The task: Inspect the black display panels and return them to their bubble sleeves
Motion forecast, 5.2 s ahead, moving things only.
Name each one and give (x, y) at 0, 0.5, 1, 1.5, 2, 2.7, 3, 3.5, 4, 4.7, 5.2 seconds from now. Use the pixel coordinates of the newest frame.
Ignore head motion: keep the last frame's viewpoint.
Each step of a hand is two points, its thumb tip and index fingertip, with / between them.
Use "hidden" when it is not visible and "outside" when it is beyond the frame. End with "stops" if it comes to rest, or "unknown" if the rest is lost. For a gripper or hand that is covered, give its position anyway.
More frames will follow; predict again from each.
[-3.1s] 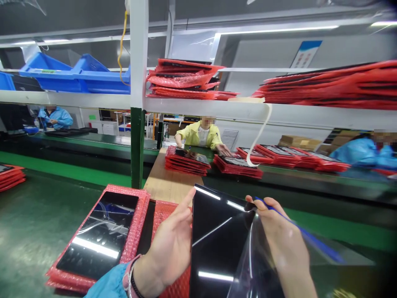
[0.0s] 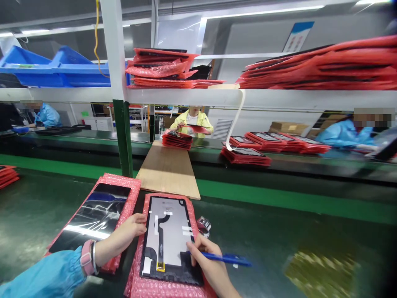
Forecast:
black display panel: (170, 238) (170, 238) (175, 229) (180, 202) (168, 198) (168, 199) (167, 199) (174, 200) (181, 199) stops
blue pen: (223, 258) (208, 251) (246, 251) (288, 236) (260, 229) (254, 237) (249, 237) (260, 239) (262, 232) (289, 231) (279, 225)
left hand: (148, 230)/(149, 219) (148, 211)/(148, 214) (167, 217)/(168, 207) (160, 183)/(155, 164) (149, 179)/(147, 161) (146, 182)/(142, 162) (145, 181)/(141, 161) (151, 186)/(145, 166) (160, 188)/(149, 164) (159, 177)/(156, 162) (158, 177)/(156, 163)
right hand: (184, 240)/(195, 256) (181, 242)/(196, 257) (214, 220)/(202, 227) (228, 197)/(214, 189) (212, 207)/(208, 189) (207, 221)/(202, 192) (204, 217)/(197, 191) (205, 199)/(201, 207) (208, 190)/(218, 213) (222, 193)/(220, 193) (215, 194)/(214, 187)

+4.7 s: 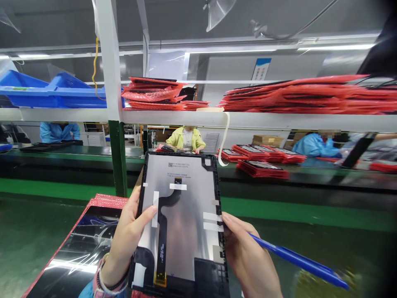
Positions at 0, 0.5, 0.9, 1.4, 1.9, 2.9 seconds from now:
black display panel: (180, 222) (179, 222) (166, 202) (203, 216) (207, 212) (170, 197)
blue pen: (295, 258) (284, 251) (266, 246) (283, 238) (271, 252) (265, 251)
left hand: (159, 201)/(155, 184) (157, 201)/(154, 184) (155, 198)/(148, 183) (181, 231)/(207, 222) (203, 257)/(217, 263) (127, 195)/(124, 198)
right hand: (224, 217)/(221, 216) (217, 218)/(214, 209) (234, 198)/(218, 193) (253, 216)/(218, 214) (241, 237)/(215, 213) (229, 225)/(217, 200)

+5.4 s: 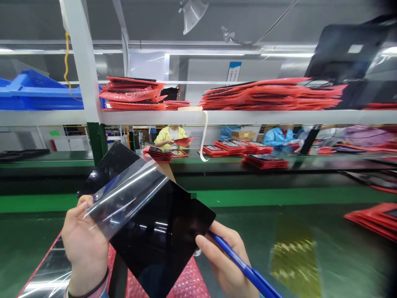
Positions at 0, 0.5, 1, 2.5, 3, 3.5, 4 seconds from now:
black display panel: (148, 219) (146, 221) (154, 235) (159, 243) (162, 249) (170, 253) (187, 255)
blue pen: (243, 267) (272, 274) (248, 248) (215, 258) (237, 265) (273, 273) (310, 269)
right hand: (196, 237)/(192, 228) (211, 234)/(207, 255) (198, 230)/(190, 230) (172, 263)/(207, 227) (185, 271)/(189, 257) (208, 266)/(213, 270) (226, 251)/(236, 272)

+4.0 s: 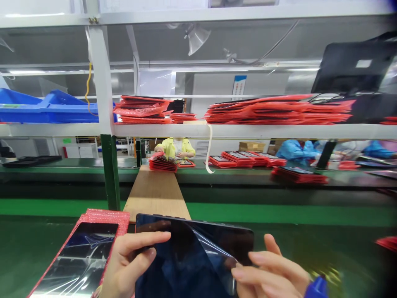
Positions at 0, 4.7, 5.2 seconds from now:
black display panel: (191, 265) (195, 252) (194, 254)
left hand: (158, 246)/(159, 236) (160, 222)/(170, 212) (165, 220)/(184, 213)

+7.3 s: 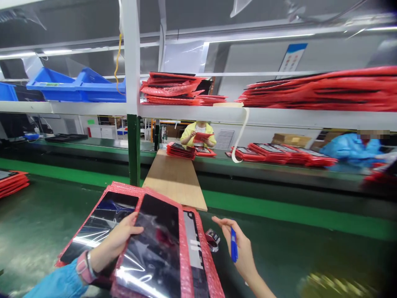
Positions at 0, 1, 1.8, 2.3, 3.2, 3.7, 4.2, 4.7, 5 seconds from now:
black display panel: (194, 252) (194, 252) (194, 252) (192, 247) hidden (207, 173) hidden hidden hidden
blue pen: (234, 244) (228, 257) (214, 263) (229, 259) (272, 241) (275, 241) (283, 253) (266, 247) (282, 250)
right hand: (220, 226)/(216, 225) (210, 235)/(201, 249) (191, 254)/(205, 266) (207, 238)/(200, 250) (217, 205)/(214, 208) (222, 211)/(216, 205) (219, 213)/(211, 211) (210, 205)/(225, 227) (217, 209)/(216, 222)

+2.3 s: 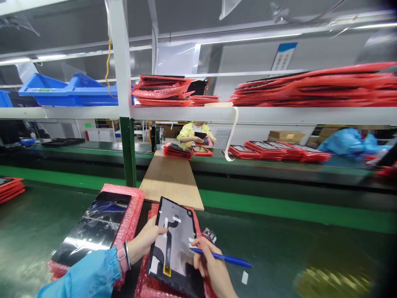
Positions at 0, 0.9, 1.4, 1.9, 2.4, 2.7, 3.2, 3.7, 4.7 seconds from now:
black display panel: (176, 247) hidden (164, 170) hidden hidden hidden (151, 187) hidden (196, 191)
blue pen: (222, 257) (258, 238) (259, 237) (267, 249) (252, 244) (266, 245) (259, 242) (250, 232) (284, 260)
left hand: (171, 225)/(171, 221) (165, 199)/(153, 176) (157, 198)/(152, 176) (157, 199)/(151, 176) (160, 204)/(153, 179) (160, 200)/(152, 175) (158, 192)/(158, 178) (161, 204)/(171, 197) (164, 193)/(161, 200)
right hand: (200, 237)/(194, 250) (207, 204)/(204, 207) (210, 210)/(205, 204) (208, 212)/(201, 211) (200, 204)/(215, 226) (206, 208)/(206, 221) (211, 201)/(203, 203) (233, 210)/(206, 195) (257, 230)/(242, 226)

